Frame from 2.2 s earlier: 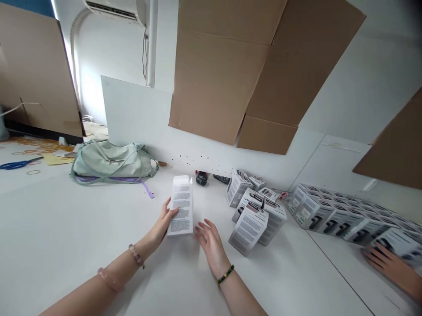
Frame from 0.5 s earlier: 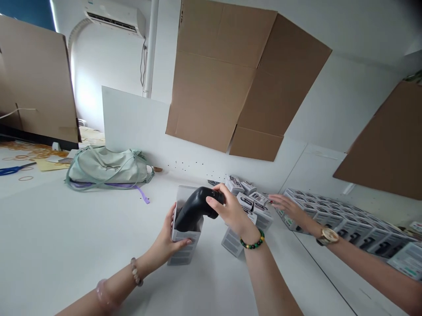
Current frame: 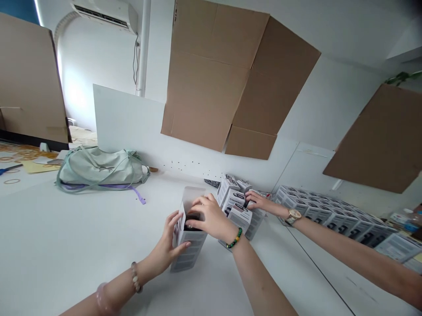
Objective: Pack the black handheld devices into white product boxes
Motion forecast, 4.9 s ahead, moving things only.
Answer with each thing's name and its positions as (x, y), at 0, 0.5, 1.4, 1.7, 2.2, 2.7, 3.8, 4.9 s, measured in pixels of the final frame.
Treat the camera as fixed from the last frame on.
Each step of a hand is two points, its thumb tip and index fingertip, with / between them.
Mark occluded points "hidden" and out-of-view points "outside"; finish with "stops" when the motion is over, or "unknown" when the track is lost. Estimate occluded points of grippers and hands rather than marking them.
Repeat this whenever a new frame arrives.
white product box: (188, 241) (187, 243) (251, 279) (278, 242) (274, 225) stops
white product box: hidden hidden hidden hidden hidden hidden (178, 256) (187, 265)
left hand: (188, 238)/(182, 214) (185, 234)/(181, 221) (171, 229)/(180, 234) (137, 291)/(148, 291) unknown
right hand: (186, 219)/(189, 213) (187, 229)/(191, 200) (256, 277)/(248, 259) (283, 231)/(282, 223) (203, 279)/(194, 276) outside (192, 229)/(197, 207) (205, 199)/(196, 198)

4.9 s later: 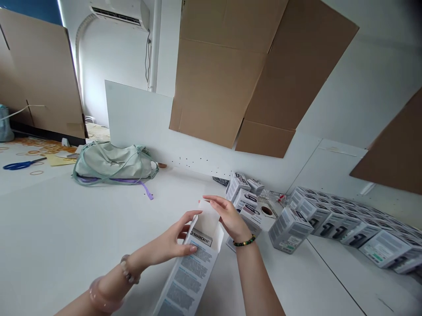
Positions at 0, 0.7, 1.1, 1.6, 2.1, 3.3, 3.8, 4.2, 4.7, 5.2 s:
white product box: (191, 268) (191, 234) (190, 228) (190, 227) (191, 226) (176, 208) (188, 224) (193, 233) (191, 236) (190, 238)
black handheld device: hidden hidden hidden hidden (199, 176) (197, 185) (185, 198) (195, 221) hidden hidden
white product box: (245, 230) (245, 230) (245, 230) (245, 230) (254, 238) (275, 250) stops
white product box: (247, 203) (247, 203) (247, 203) (240, 207) (246, 211) (266, 220) stops
left hand: (198, 247)/(203, 214) (192, 231)/(188, 197) (192, 224)/(186, 199) (193, 223)/(187, 200) (193, 221)/(187, 199) (178, 208)/(165, 186) (189, 227)/(179, 196) (192, 233)/(193, 217) (191, 228)/(186, 220) (190, 229)/(188, 223)
right hand: (212, 199)/(202, 197) (205, 224)/(210, 187) (209, 199)/(210, 185) (235, 205)/(238, 193) (245, 206)/(247, 202) (200, 181)/(203, 176) (191, 192)/(194, 188) (209, 198)/(211, 182) (195, 223)/(191, 217) (194, 226)/(188, 221)

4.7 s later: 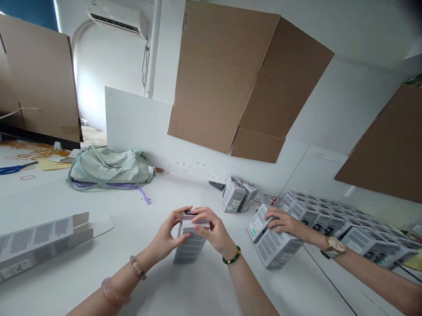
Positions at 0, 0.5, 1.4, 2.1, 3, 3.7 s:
white product box: (191, 239) (190, 241) (191, 243) (191, 245) (190, 245) (196, 246)
left hand: (191, 231)/(186, 223) (190, 231)/(188, 226) (189, 232)/(196, 221) (187, 234)/(196, 227) (191, 225)/(191, 235) (200, 243)/(199, 228)
right hand: (196, 226)/(192, 220) (195, 228)/(189, 223) (203, 231)/(195, 224) (201, 240)/(191, 235) (199, 243)/(190, 237) (200, 199)/(216, 218)

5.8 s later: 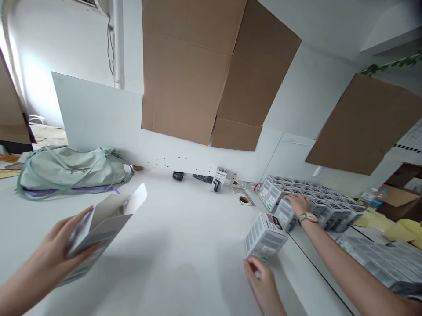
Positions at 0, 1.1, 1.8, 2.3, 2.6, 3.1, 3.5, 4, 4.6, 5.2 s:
white product box: (98, 233) (139, 245) (151, 254) (152, 256) (150, 259) (151, 260) (151, 259) hidden hidden (258, 218)
black handheld device: (178, 176) (182, 192) (148, 222) hidden hidden hidden hidden hidden hidden hidden
left hand: (98, 232)/(94, 207) (144, 231)/(136, 211) (153, 253)/(142, 220) (151, 257)/(149, 247) (149, 257)/(146, 244) (146, 260)/(147, 240) (144, 253)/(149, 238) unknown
right hand: (245, 259)/(241, 262) (180, 194)/(182, 190) (157, 210)/(154, 206) (156, 236)/(156, 210) (147, 268)/(148, 244) (155, 253)/(141, 251) (153, 264)/(138, 256) unknown

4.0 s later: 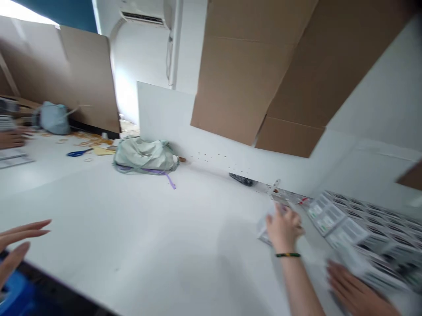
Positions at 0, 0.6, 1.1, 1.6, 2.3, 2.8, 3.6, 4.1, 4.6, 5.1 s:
white product box: hidden outside outside (206, 224) (208, 226) (212, 230) (211, 229) (211, 232) (202, 237) (202, 237)

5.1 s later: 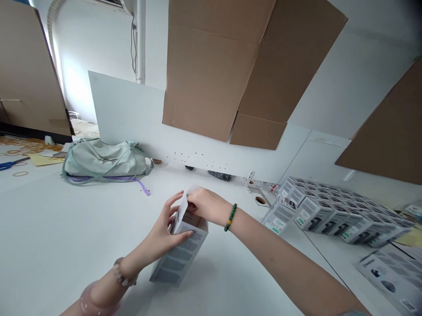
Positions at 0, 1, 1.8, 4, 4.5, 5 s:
white product box: (179, 247) (175, 228) (188, 236) hidden (260, 233) (260, 233)
black handheld device: (190, 168) (218, 172) (194, 221) hidden hidden hidden
white product box: hidden hidden hidden outside (47, 298) (186, 254)
left hand: (191, 228)/(183, 195) (184, 216)/(173, 195) (192, 234)/(193, 223) unknown
right hand: (194, 209)/(194, 215) (219, 175)/(225, 166) (206, 207)/(204, 194) unknown

